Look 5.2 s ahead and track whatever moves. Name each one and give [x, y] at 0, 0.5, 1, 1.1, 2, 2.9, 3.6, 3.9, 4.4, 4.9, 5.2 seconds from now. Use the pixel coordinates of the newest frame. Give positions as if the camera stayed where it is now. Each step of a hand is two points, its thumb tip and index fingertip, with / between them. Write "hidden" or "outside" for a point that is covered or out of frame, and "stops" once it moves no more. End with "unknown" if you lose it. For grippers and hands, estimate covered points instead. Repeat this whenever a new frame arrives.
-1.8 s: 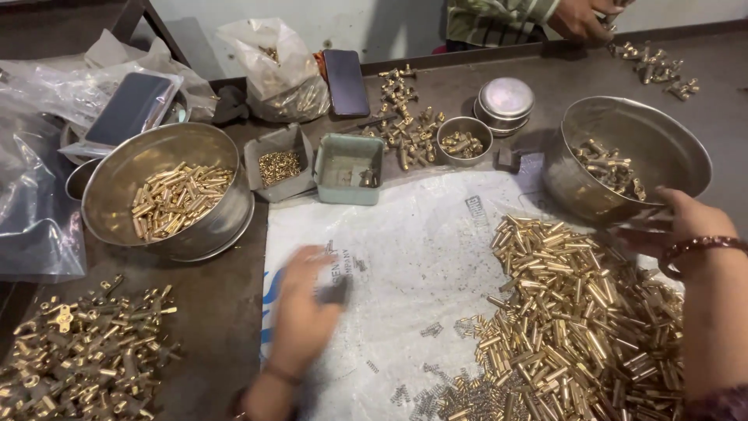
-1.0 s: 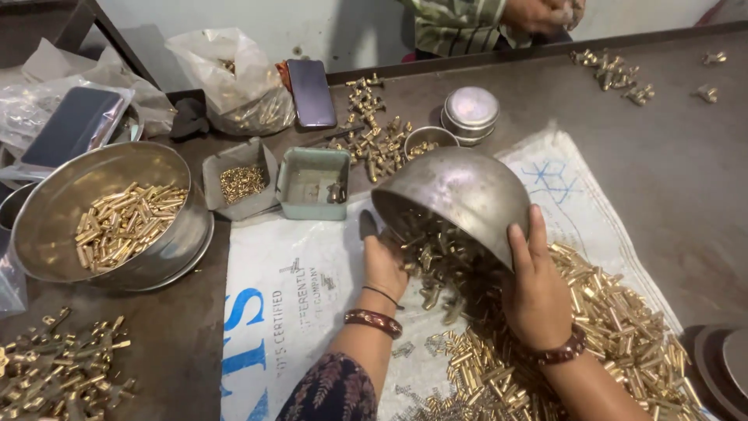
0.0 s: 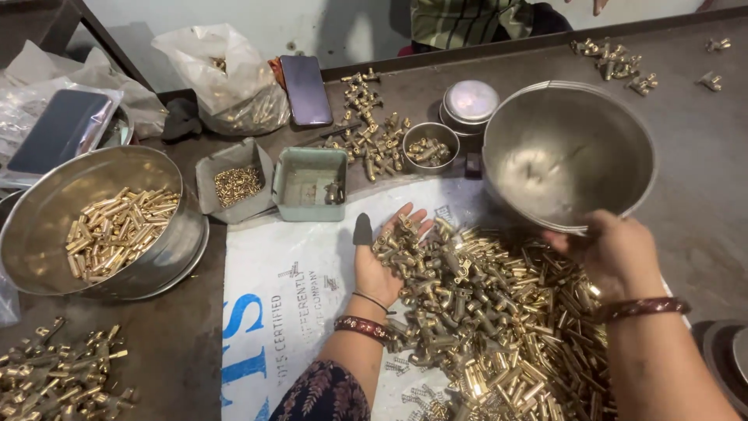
wide steel bowl: [568, 158] [573, 106] [573, 106] [573, 106] [603, 77] [580, 153] [581, 164] stops
batch of dark brass housings: [450, 287] [438, 285] [442, 287] [442, 285] [441, 282] [439, 288] [441, 302] [422, 321] stops
dark brass housing: hidden hidden hidden hidden hidden hidden hidden hidden [332, 381] [271, 413] [344, 363]
left hand: [359, 216]/[411, 205] [364, 217]/[412, 207] [367, 217]/[412, 207] [368, 217]/[413, 208] [368, 217]/[415, 211] [366, 218]/[414, 211] [377, 260]/[385, 234] [351, 348]/[357, 310] [323, 411]/[337, 360] [266, 402]/[275, 368] [357, 376]/[357, 338]
right hand: [589, 215]/[584, 212] [581, 211]/[601, 193] [523, 263]/[516, 245] [527, 242]/[522, 222] [616, 142]/[631, 143] [586, 207]/[625, 206] [483, 318]/[496, 278] [456, 418]/[448, 389] [371, 375]/[367, 352] outside/[346, 418] [410, 389]/[407, 376]

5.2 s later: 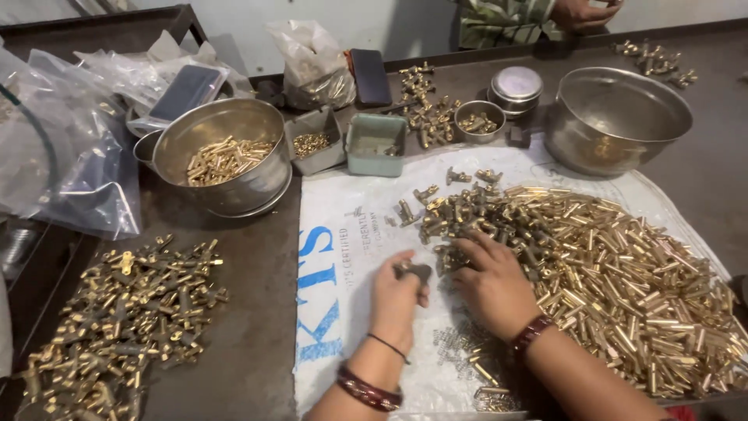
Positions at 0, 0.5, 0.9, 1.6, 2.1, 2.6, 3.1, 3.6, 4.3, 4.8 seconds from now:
dark brass housing: [404, 270] [415, 271] [474, 319] [464, 306] [453, 296] [462, 306] [462, 302] [466, 305] [450, 299] [443, 293]
left hand: [416, 279]/[415, 253] [418, 293]/[426, 259] [479, 334]/[492, 307] [470, 329]/[486, 300] [458, 310]/[470, 293] [470, 316]/[470, 299] [468, 312]/[467, 294] [466, 316]/[473, 299] [457, 287]/[467, 303] [434, 277]/[457, 297]
right hand: [461, 286]/[458, 278] [456, 286]/[455, 278] [493, 314]/[489, 301] [537, 279]/[533, 268] [570, 260]/[574, 253] [499, 293]/[486, 286] [491, 289]/[483, 285] [485, 293]/[475, 288] [505, 306]/[497, 295] [507, 298]/[488, 288]

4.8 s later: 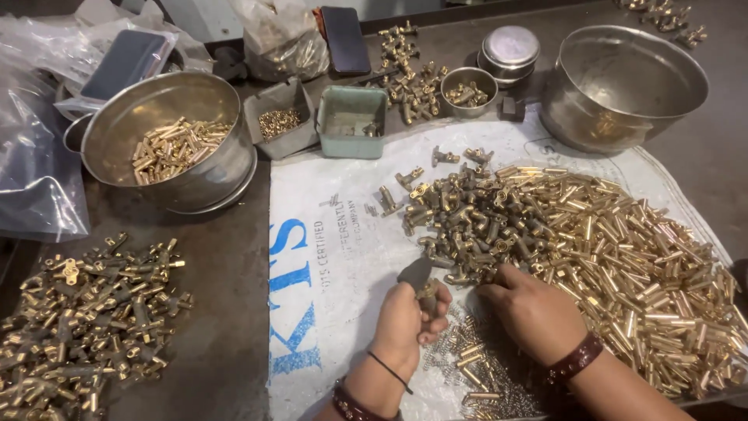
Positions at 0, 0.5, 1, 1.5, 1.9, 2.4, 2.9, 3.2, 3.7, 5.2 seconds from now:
left hand: [418, 277]/[443, 300] [443, 286]/[460, 293] [418, 267]/[438, 283] [413, 278]/[435, 290] [414, 276]/[432, 282] [421, 280]/[435, 286] [416, 279]/[434, 279] [421, 279]/[440, 275] [419, 281]/[439, 279] [424, 275]/[442, 278]
right hand: [497, 299]/[478, 287] [488, 295]/[491, 293] [466, 298]/[462, 281] [444, 287]/[439, 271] [441, 295]/[440, 284] [442, 301]/[444, 288] [430, 301]/[436, 279] [437, 295]/[446, 281] [434, 297]/[440, 280] [448, 297]/[444, 283]

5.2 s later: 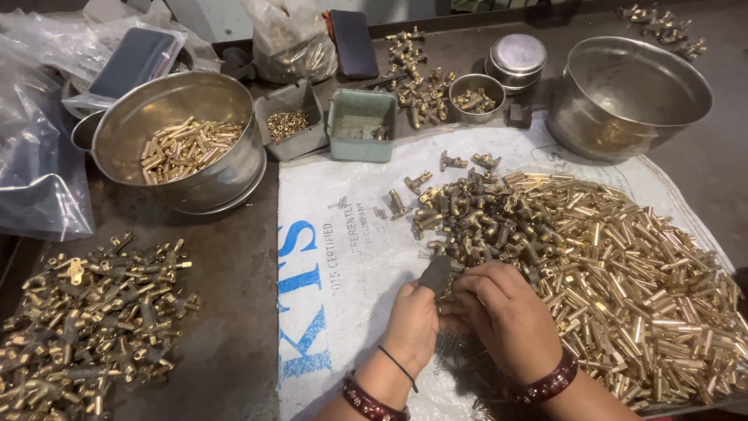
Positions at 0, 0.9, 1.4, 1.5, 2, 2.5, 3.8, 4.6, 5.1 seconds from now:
dark brass housing: hidden [459, 301] [473, 325] [464, 317] [467, 301] [443, 298] hidden hidden hidden
left hand: [437, 278]/[455, 281] [450, 273]/[469, 298] [467, 278]/[509, 283] [460, 274]/[507, 281] [475, 317]/[477, 301] [436, 264]/[459, 303] [459, 298]/[478, 315] [452, 284]/[470, 292] [465, 317]/[458, 273]
right hand: [466, 300]/[462, 286] [472, 284]/[459, 270] [477, 299]/[460, 300] [469, 298]/[455, 299] [527, 273]/[525, 257] [513, 308]/[498, 292] [481, 321]/[483, 313] [479, 294]/[481, 278] [479, 269]/[480, 247]

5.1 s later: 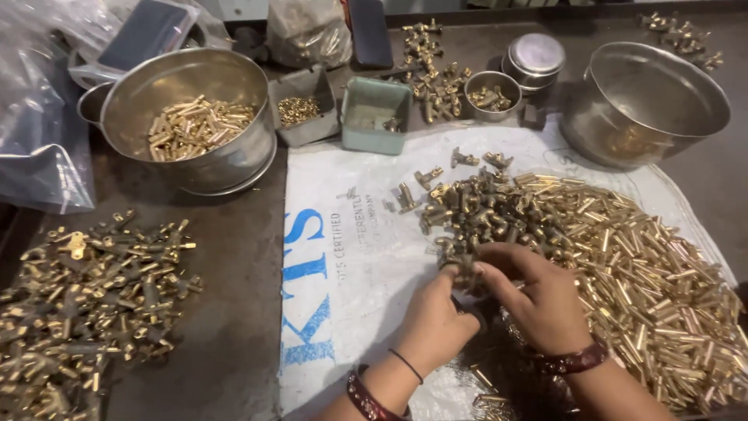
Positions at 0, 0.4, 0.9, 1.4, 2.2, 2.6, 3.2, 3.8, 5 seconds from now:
dark brass housing: [460, 274] [424, 255] [459, 276] [450, 275] [457, 281] [456, 283] [469, 298] [443, 272] [479, 305]
left hand: [470, 314]/[465, 270] [438, 268]/[443, 257] [462, 299]/[476, 278] [460, 294]/[474, 281] [474, 297]/[481, 286] [474, 301]/[479, 289] [470, 309]/[478, 278] [453, 299]/[469, 271] [480, 331]/[486, 321]
right hand: [488, 267]/[490, 246] [447, 352]/[439, 342] [496, 292]/[492, 275] [486, 302]/[485, 277] [497, 294]/[494, 280] [499, 294]/[491, 280] [491, 298]/[487, 284] [570, 244]/[569, 221] [507, 302]/[496, 283]

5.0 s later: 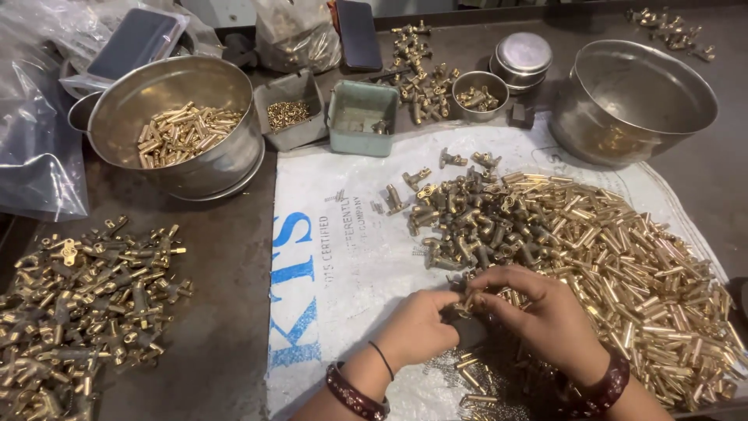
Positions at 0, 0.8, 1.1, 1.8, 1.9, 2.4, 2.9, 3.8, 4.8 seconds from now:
dark brass housing: [460, 306] [432, 307] [425, 302] hidden hidden hidden hidden hidden hidden
dark brass housing: hidden hidden hidden hidden hidden hidden [414, 262] [442, 296] [435, 283]
left hand: [461, 332]/[468, 322] [438, 286]/[450, 294] [425, 274]/[442, 298] [431, 289]/[448, 295] [433, 291]/[446, 294] [426, 285]/[439, 279] [424, 279]/[429, 259] [448, 309]/[456, 281] [444, 298]/[452, 278]
right hand: [485, 303]/[475, 284] [471, 311]/[470, 299] [464, 310]/[469, 298] [449, 308]/[452, 298] [451, 310]/[459, 303] [479, 283]/[474, 274] [472, 294]/[463, 284] [461, 292]/[458, 279] [572, 236]/[582, 230]

